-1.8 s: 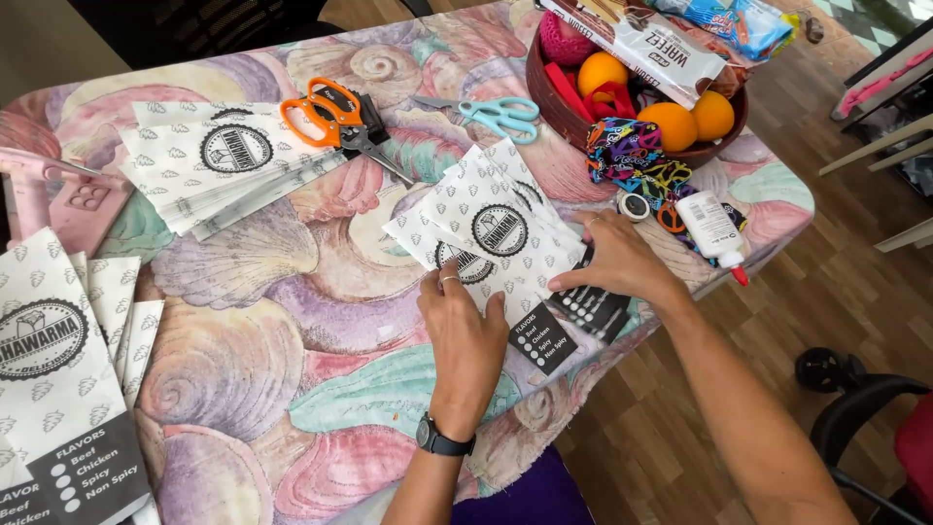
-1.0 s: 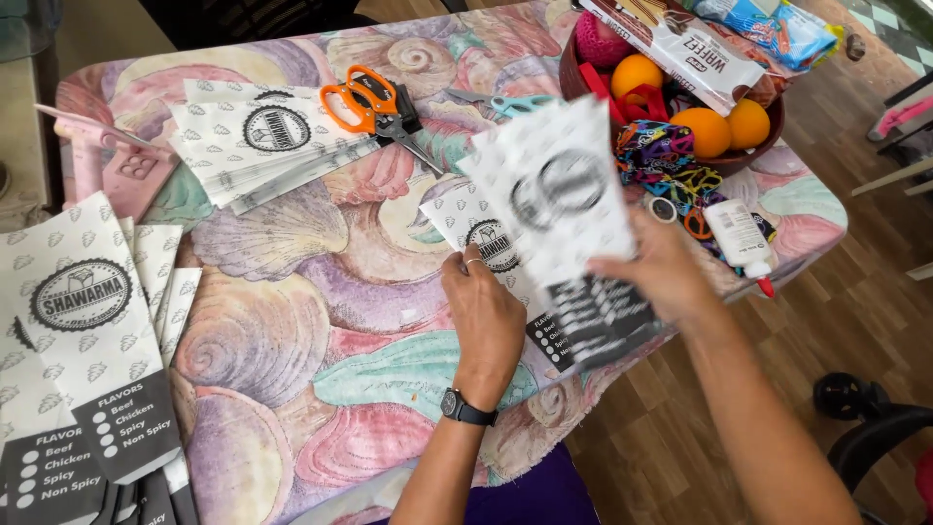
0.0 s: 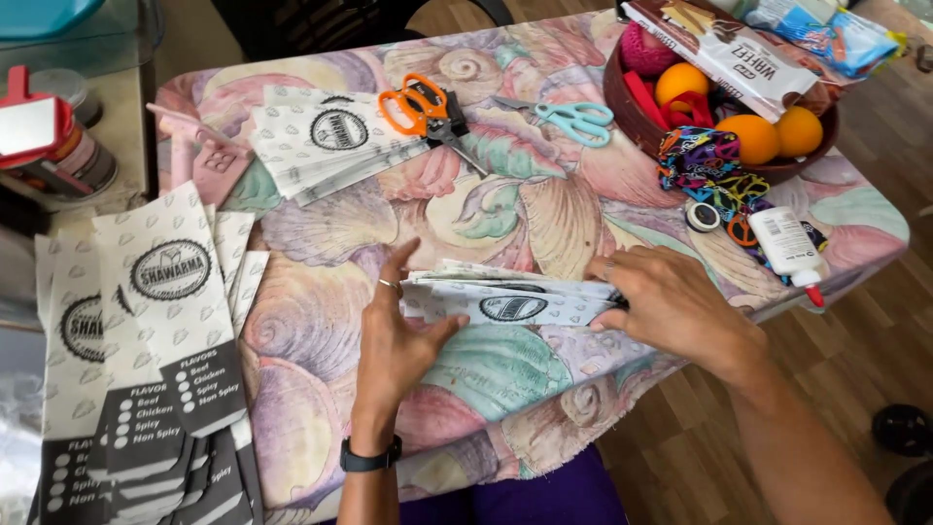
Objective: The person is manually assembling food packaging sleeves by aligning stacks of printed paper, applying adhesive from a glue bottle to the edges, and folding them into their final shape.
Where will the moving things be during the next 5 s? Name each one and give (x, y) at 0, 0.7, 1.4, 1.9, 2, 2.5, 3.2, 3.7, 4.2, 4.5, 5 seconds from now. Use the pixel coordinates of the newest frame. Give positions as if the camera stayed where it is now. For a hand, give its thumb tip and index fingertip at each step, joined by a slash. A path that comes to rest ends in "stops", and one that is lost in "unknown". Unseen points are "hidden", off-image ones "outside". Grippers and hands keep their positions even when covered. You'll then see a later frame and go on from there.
stack of folded shawarma sleeves: (510, 299) (531, 310) (524, 315) stops
left hand: (468, 319)/(415, 244) (470, 337)/(421, 254) (472, 348)/(415, 260) (471, 348)/(420, 267) (471, 349)/(420, 268) (472, 344)/(425, 270) (471, 341)/(430, 272) (473, 338)/(438, 270) (468, 335)/(435, 275) stops
right hand: (597, 330)/(599, 286) (661, 311)/(681, 259) (666, 325)/(671, 298) (655, 302)/(657, 292) (659, 286)/(658, 279) (639, 297)/(648, 277) (623, 314)/(643, 280) (657, 299)/(658, 288) (649, 313)/(644, 311) (650, 318)/(645, 312) (650, 297)/(644, 286)

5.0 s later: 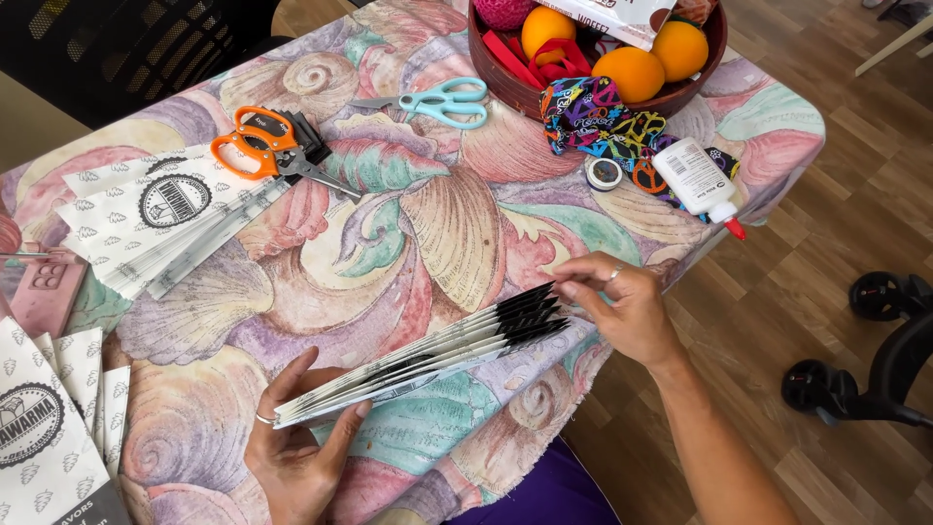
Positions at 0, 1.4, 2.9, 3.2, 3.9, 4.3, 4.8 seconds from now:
stack of folded shawarma sleeves: (423, 359) (414, 373) outside outside (394, 520) (419, 376) (376, 363)
left hand: (364, 400)/(308, 351) (368, 406)/(301, 348) outside unknown
right hand: (565, 285)/(556, 275) (525, 345)/(544, 270) (533, 508)/(522, 489) unknown

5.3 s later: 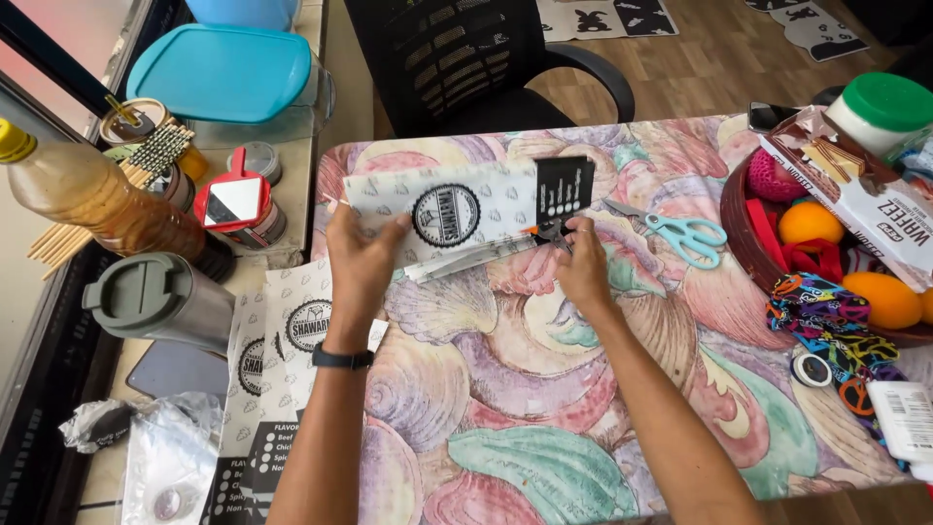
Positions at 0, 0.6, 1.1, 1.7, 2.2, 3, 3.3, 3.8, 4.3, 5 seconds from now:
stack of folded shawarma sleeves: (469, 209) (483, 219) (465, 273) stops
orange-handled scissors: (554, 233) (585, 212) (529, 246) (538, 285) stops
pile of unfolded shawarma sleeves: (284, 394) (284, 394) (300, 407) (325, 416) (350, 417) stops
printed shawarma paper sleeve: hidden hidden hidden (433, 371) (538, 380) (545, 394) (546, 395) (544, 394) (600, 389) (644, 382)
printed shawarma paper sleeve: hidden hidden hidden hidden (451, 395) (454, 391) (454, 391) (454, 391) (519, 394) (553, 394)
printed shawarma paper sleeve: hidden hidden hidden hidden hidden hidden hidden hidden (479, 399) (499, 400)
left hand: (407, 217)/(389, 197) (441, 227)/(405, 206) (347, 301)/(345, 284) (453, 421)/(415, 391) (468, 475)/(464, 436) outside/(566, 516) (566, 519)/(563, 512) (545, 522)/(563, 508) (546, 511)/(564, 456) outside/(563, 510)
right hand: (562, 258)/(571, 229) (598, 254)/(609, 226) (583, 299)/(588, 279) (532, 453)/(519, 422) (542, 504)/(538, 457) outside/(580, 517) (579, 519)/(581, 515) (597, 506)/(583, 501) (611, 518)/(610, 487) outside/(579, 508)

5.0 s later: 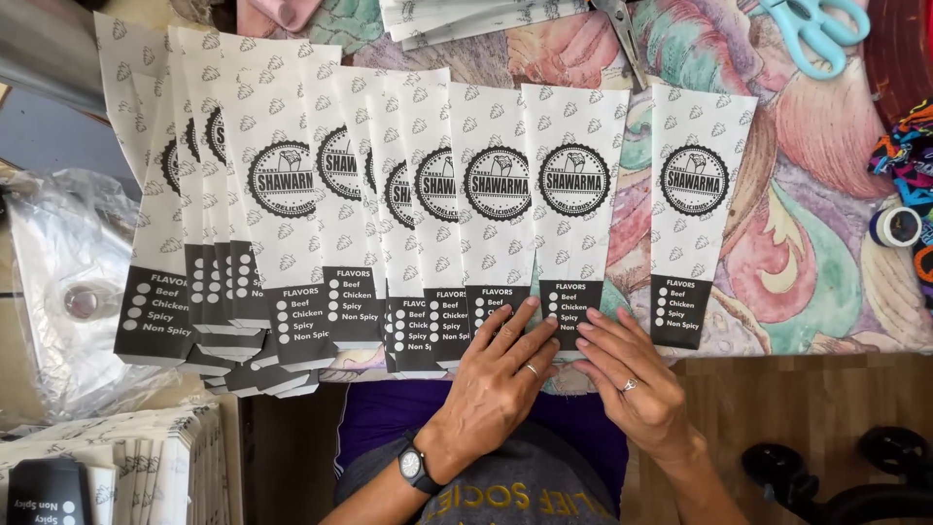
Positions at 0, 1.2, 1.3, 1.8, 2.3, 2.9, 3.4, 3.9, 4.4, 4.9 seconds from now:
printed shawarma paper sleeve: (573, 213) (604, 213) (617, 216) (625, 212) stops
printed shawarma paper sleeve: (497, 214) (497, 214) (502, 217) (549, 212) (550, 214) (561, 215) (571, 213) stops
printed shawarma paper sleeve: (439, 216) (439, 216) (439, 216) (465, 213) (473, 211) (474, 198) (501, 203) (495, 212) stops
left hand: (554, 363)/(557, 342) (533, 342)/(554, 322) (502, 342)/(528, 309) (541, 362)/(543, 344) (541, 349)/(542, 346) (451, 337)/(469, 301) (507, 362)/(501, 320) (493, 359)/(492, 346) (492, 349)/(492, 347) (455, 309)/(441, 277)
right hand: (572, 362)/(577, 342) (604, 349)/(600, 328) (615, 351)/(612, 330) (555, 368)/(559, 347) (560, 352)/(561, 349) (582, 349)/(562, 332) (566, 355)/(552, 336) (514, 361)/(516, 351) (516, 352)/(518, 349) (524, 345)/(517, 345)

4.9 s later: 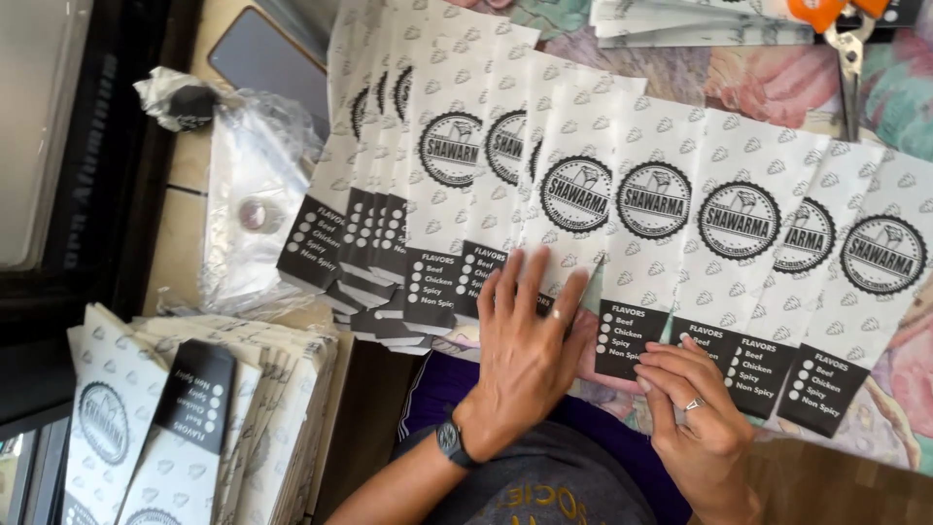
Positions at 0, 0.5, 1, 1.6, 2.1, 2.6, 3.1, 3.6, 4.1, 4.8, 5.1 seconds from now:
pile of unfolded shawarma sleeves: (430, 182) (398, 170) (400, 166) (415, 176) (415, 176) (415, 176) (415, 176) (415, 176) (415, 176) (402, 162) (402, 164)
printed shawarma paper sleeve: (566, 226) (503, 203) (436, 178) (591, 215) stops
printed shawarma paper sleeve: hidden hidden hidden hidden hidden hidden hidden hidden hidden (402, 154) (419, 160)
left hand: (588, 319)/(585, 284) (416, 245)/(412, 227) (435, 244)/(427, 256) (576, 319)/(589, 288) (553, 373)/(553, 348) (554, 362)/(556, 348) (561, 360)/(553, 348) (558, 349)/(553, 351) (539, 342)/(558, 336) (421, 240)/(402, 212) (465, 252)/(433, 217)
right hand: (643, 376)/(637, 373) (638, 377)/(632, 368) (640, 377)/(628, 361) (653, 376)/(630, 354) (568, 380)/(575, 361) (568, 367)/(571, 361) (570, 366)/(572, 366) (574, 356)/(577, 357) (588, 357)/(578, 354) (557, 360)/(565, 334) (558, 359)/(564, 332)

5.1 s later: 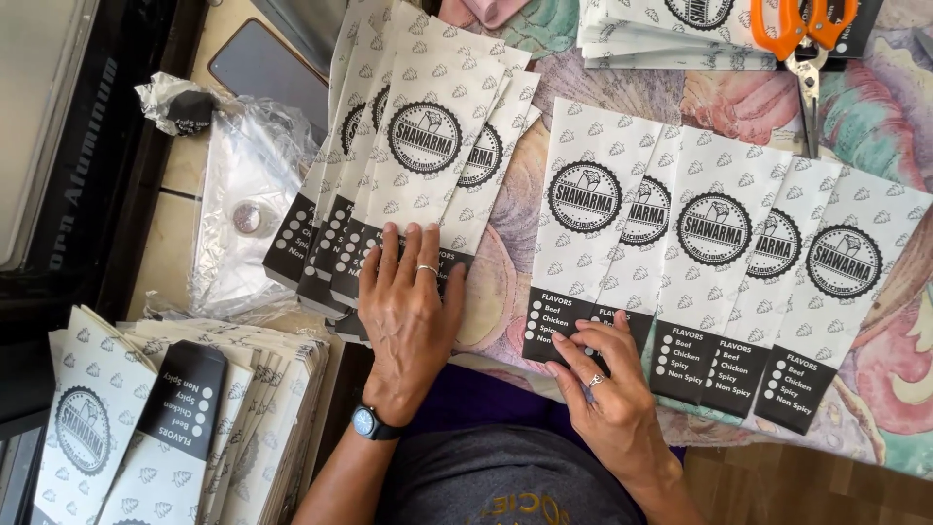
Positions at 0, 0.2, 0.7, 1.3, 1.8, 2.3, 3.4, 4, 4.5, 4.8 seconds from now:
pile of unfolded shawarma sleeves: (401, 172) (402, 172) (396, 163) (393, 175) (393, 175) (393, 175) (393, 175) (393, 175) (366, 162) (365, 166)
printed shawarma paper sleeve: (417, 169) (424, 173) (382, 153) (466, 173) (527, 204) (529, 208) (522, 209) stops
left hand: (460, 259)/(429, 224) (465, 257)/(434, 223) (404, 232)/(396, 198) (491, 267)/(479, 247) (516, 331)/(519, 290) (481, 348)/(491, 326) (490, 337)/(486, 337) (458, 322)/(476, 315) (411, 250)/(403, 215) (387, 235)/(392, 224)
right hand: (551, 363)/(557, 336) (553, 363)/(558, 334) (553, 362)/(557, 333) (550, 361)/(554, 332) (556, 360)/(560, 332) (498, 354)/(508, 344) (509, 342)/(512, 346) (511, 344)/(509, 340) stops

